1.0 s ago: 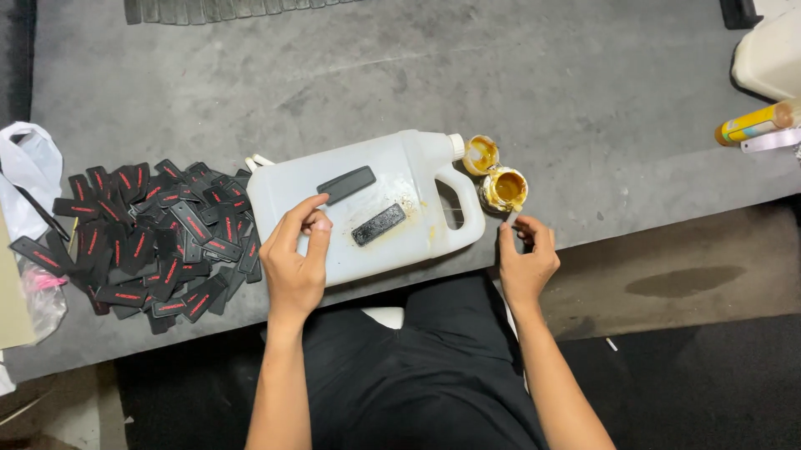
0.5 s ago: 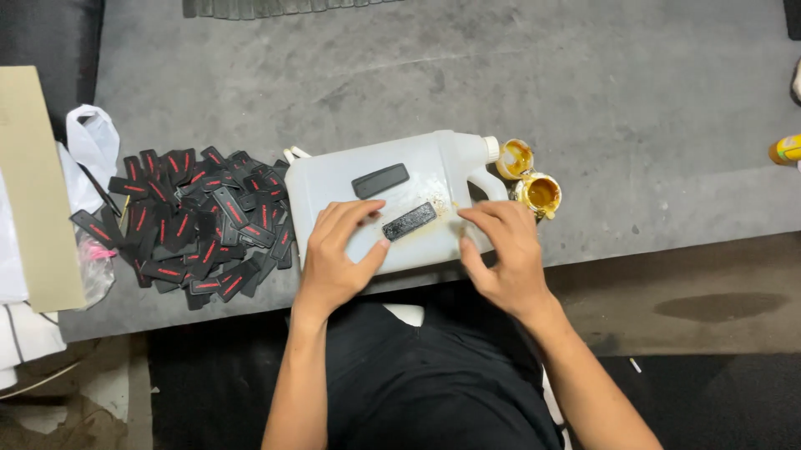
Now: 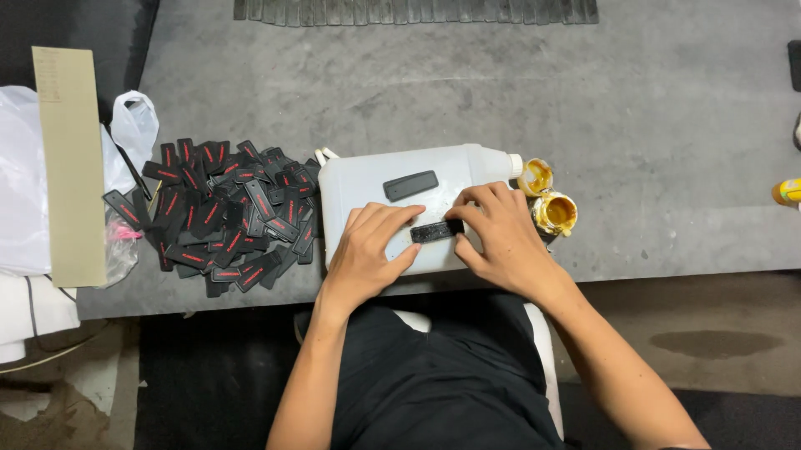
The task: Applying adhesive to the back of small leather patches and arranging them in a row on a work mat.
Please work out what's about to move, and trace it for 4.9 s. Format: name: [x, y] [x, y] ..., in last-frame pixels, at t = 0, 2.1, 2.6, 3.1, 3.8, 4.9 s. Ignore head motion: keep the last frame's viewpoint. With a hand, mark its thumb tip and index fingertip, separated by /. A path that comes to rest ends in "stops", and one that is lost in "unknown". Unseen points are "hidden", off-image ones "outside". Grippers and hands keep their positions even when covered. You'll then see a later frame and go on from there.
black rectangular leather patch: [437, 231] [597, 13] [598, 12] [601, 4] [601, 4] hidden
black rectangular leather patch: [411, 185] [411, 185] [411, 185] [411, 185] [404, 176] [433, 220]
white glue applicator stick: hidden hidden hidden [556, 239] [556, 239] [563, 208]
right hand: [461, 237]/[451, 221] [612, 11]/[605, 19] [614, 8]/[607, 19] [612, 83]/[604, 76] [537, 243]/[557, 239] [563, 207]/[566, 203]

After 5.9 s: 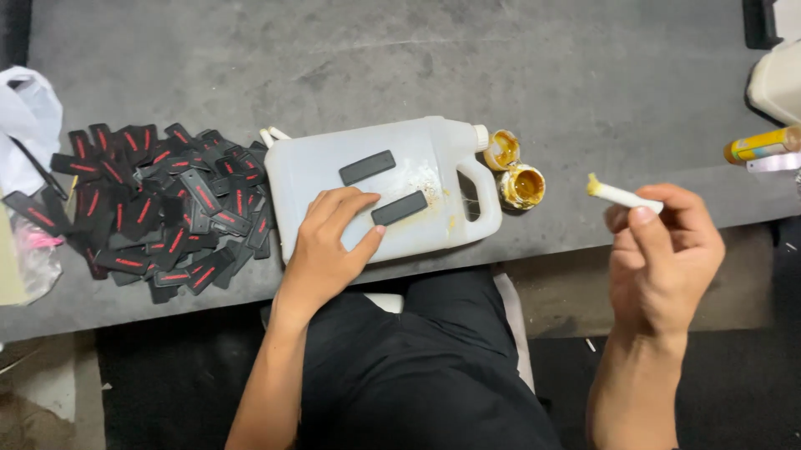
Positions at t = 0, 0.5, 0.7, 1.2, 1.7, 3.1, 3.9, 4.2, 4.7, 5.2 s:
white glue applicator stick: [625, 196] [388, 221] [396, 204] [378, 208] [368, 217] [376, 203] [390, 195] [386, 210] [414, 236] [553, 220]
left hand: [379, 227]/[377, 199] [360, 218]/[357, 185] [355, 216]/[351, 185] [345, 210]/[343, 183] [343, 210]/[339, 183] [343, 211]/[341, 182] [342, 211]/[340, 181] [342, 211]/[340, 181] [346, 214]/[344, 185] [356, 216]/[357, 189]
right hand: [639, 206]/[644, 195] [396, 225]/[396, 223] [412, 208]/[409, 205] [402, 207]/[394, 205] [399, 217]/[388, 217] [406, 205]/[397, 204] [422, 199]/[416, 198] [419, 211]/[413, 212] [448, 239]/[442, 238] [547, 230]/[554, 233]

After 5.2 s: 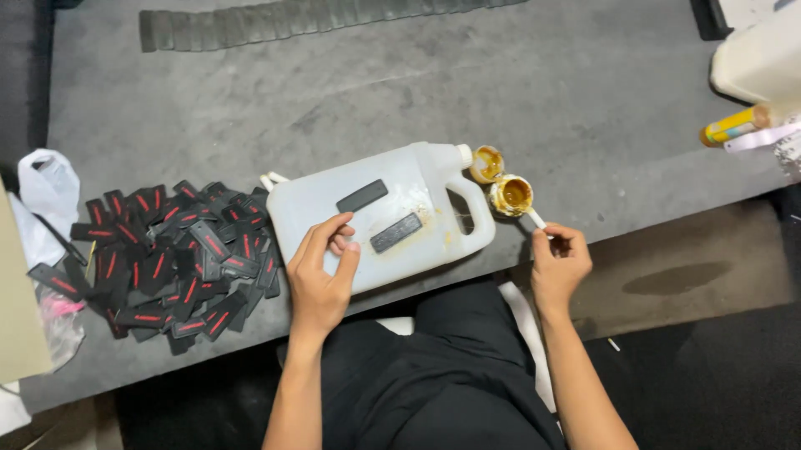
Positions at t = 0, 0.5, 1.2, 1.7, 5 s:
black rectangular leather patch: [396, 231] [396, 231] [396, 231] [394, 241] outside
left hand: [351, 242]/[348, 217] [359, 243]/[356, 221] [387, 257]/[385, 227] [385, 255]/[392, 232] [318, 234]/[303, 218]
right hand: [538, 232]/[545, 234] [517, 237]/[536, 227] [422, 249]/[429, 221] [407, 234]/[409, 230] [564, 83]/[564, 71]

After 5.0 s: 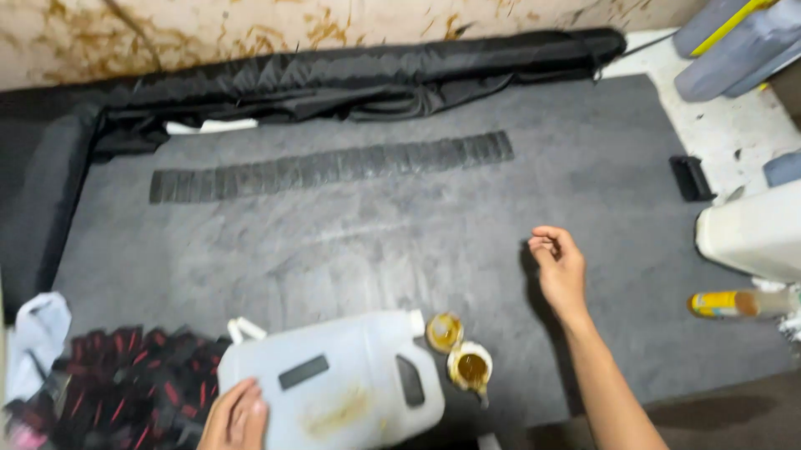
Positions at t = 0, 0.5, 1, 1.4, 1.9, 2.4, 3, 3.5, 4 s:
black rectangular leather patch: [303, 371] [293, 377] [325, 425] [328, 425] [327, 429] [322, 431] [319, 428] stops
white glue applicator stick: [483, 396] [480, 403] [508, 411] [485, 390] [476, 379] [581, 440] outside [309, 442] outside
left hand: [260, 404]/[249, 383] [280, 398]/[274, 376] [318, 449]/[301, 422] [314, 449]/[305, 430] [299, 444]/[300, 428] [284, 441]/[288, 418] [295, 446]/[292, 431] outside/[272, 426] outside/[255, 422]
right hand: [536, 245]/[535, 234] [479, 417]/[492, 395] [501, 414]/[501, 406] [490, 389]/[494, 385] [484, 374]/[485, 373] [607, 442]/[608, 432] [426, 446]/[431, 436] [324, 436]/[322, 432] [310, 440]/[306, 439]

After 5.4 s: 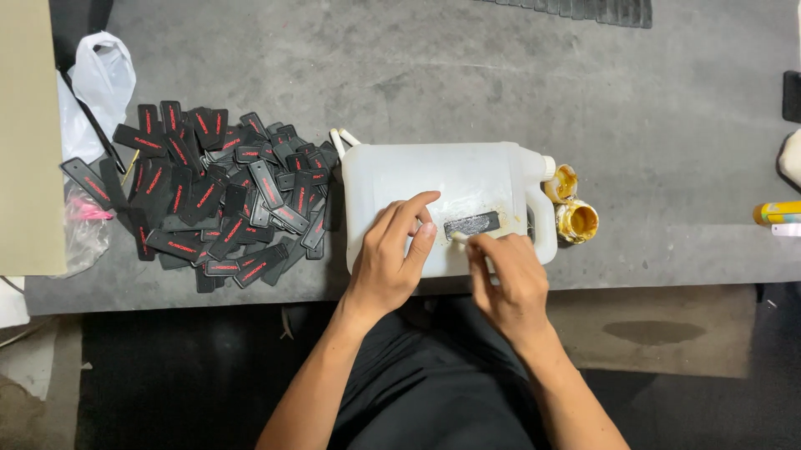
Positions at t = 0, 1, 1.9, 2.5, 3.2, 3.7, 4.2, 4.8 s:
white glue applicator stick: [466, 240] [491, 235] [506, 227] [514, 223] [484, 283] [594, 251] stops
left hand: [429, 222]/[437, 195] [429, 223]/[436, 195] [431, 223]/[438, 196] [433, 225]/[439, 196] [434, 226]/[439, 200] [440, 227]/[443, 204] [458, 243]/[458, 211] [458, 251]/[472, 224]
right hand: [473, 245]/[468, 244] [498, 239]/[492, 242] [512, 229]/[507, 231] [519, 220]/[517, 222] [485, 288]/[482, 287] [584, 259]/[596, 259] [587, 273]/[610, 273] [493, 245]/[494, 217]

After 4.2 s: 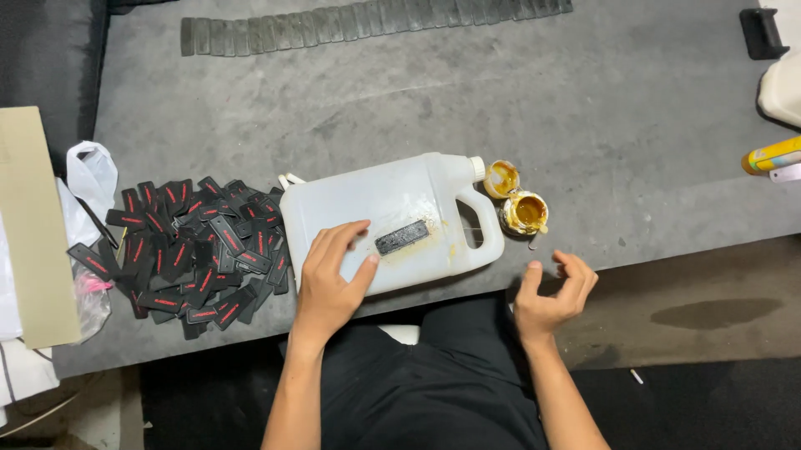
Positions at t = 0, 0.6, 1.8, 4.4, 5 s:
black rectangular leather patch: [402, 238] [401, 238] [399, 242] outside outside
left hand: [374, 252]/[367, 222] [379, 259]/[380, 232] [373, 260]/[371, 234] unknown
right hand: [535, 259]/[556, 254] [416, 248]/[408, 221] [416, 275]/[405, 261] outside outside

